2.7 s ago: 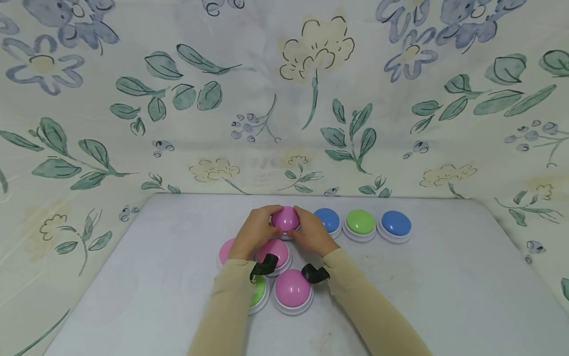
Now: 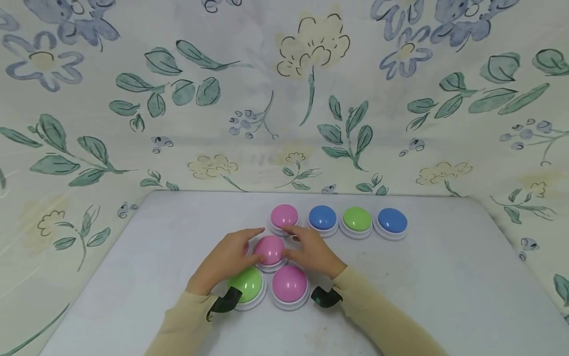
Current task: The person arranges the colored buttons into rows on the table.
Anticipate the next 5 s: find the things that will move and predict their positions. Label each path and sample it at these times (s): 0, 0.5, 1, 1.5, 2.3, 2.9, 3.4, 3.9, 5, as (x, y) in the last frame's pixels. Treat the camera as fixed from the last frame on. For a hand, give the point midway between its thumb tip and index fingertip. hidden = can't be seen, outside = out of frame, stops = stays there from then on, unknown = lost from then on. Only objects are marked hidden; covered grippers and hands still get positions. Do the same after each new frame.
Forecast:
light pink button with white base: (269, 251) (270, 250) (270, 251) (270, 252) (268, 247) (274, 245) (285, 248) (306, 254) (361, 260)
left hand: (251, 243) (249, 247) (251, 249) (252, 249) (249, 244) (255, 242) (267, 244) (288, 250) (340, 254)
right hand: (267, 239) (261, 244) (259, 246) (259, 247) (259, 242) (263, 240) (273, 244) (294, 250) (347, 258)

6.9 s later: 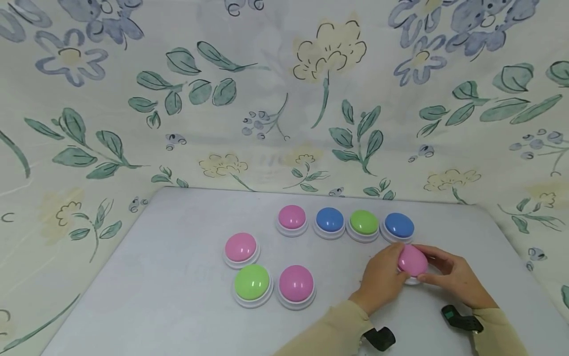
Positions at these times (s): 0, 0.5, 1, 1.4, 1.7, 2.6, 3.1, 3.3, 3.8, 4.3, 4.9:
left hand: (389, 256) (390, 255) (390, 256) (384, 253) (378, 252) (333, 246) (306, 250) (297, 253) (281, 262) (276, 273) (275, 280)
right hand: (398, 259) (399, 260) (399, 259) (404, 253) (408, 246) (376, 250) (349, 262) (339, 265) (309, 268) (290, 276) (285, 281)

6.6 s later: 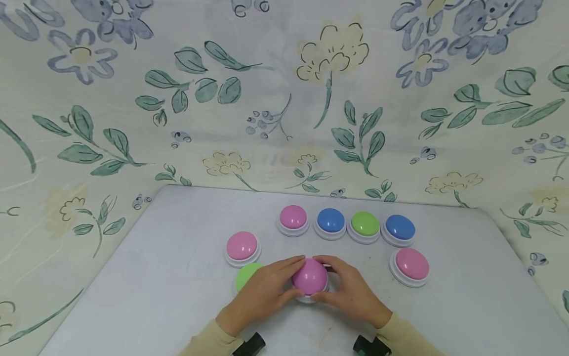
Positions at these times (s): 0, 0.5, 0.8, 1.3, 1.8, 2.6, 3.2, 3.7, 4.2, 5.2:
pink button with white base: (309, 278) (319, 273) (324, 271) (335, 267) (345, 262) (359, 259) (365, 259) (368, 259) stops
left hand: (290, 274) (300, 270) (306, 268) (316, 263) (326, 259) (339, 254) (345, 253) (348, 253) stops
right hand: (296, 274) (305, 270) (310, 267) (320, 263) (330, 259) (344, 256) (351, 255) (354, 255) stops

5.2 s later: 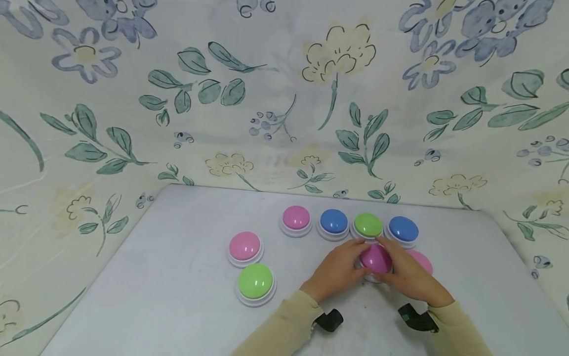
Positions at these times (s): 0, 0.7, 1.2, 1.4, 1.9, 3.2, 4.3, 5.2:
green button with white base: (255, 283) (255, 283) (255, 283) (255, 283) (255, 283) (257, 282) (260, 281) (272, 275)
left hand: (354, 255) (320, 255) (290, 254) (278, 255) (249, 262) (237, 278) (241, 278) (253, 269)
right hand: (357, 253) (337, 248) (316, 249) (308, 251) (287, 261) (252, 279) (255, 277) (266, 270)

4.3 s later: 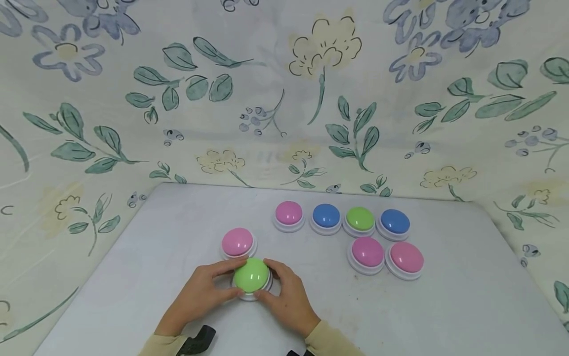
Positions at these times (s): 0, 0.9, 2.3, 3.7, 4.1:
green button with white base: (252, 277) (263, 270) (293, 252) (314, 242) (319, 243)
left hand: (233, 274) (245, 265) (274, 250) (295, 241) (300, 241)
right hand: (247, 273) (258, 265) (287, 250) (306, 240) (310, 241)

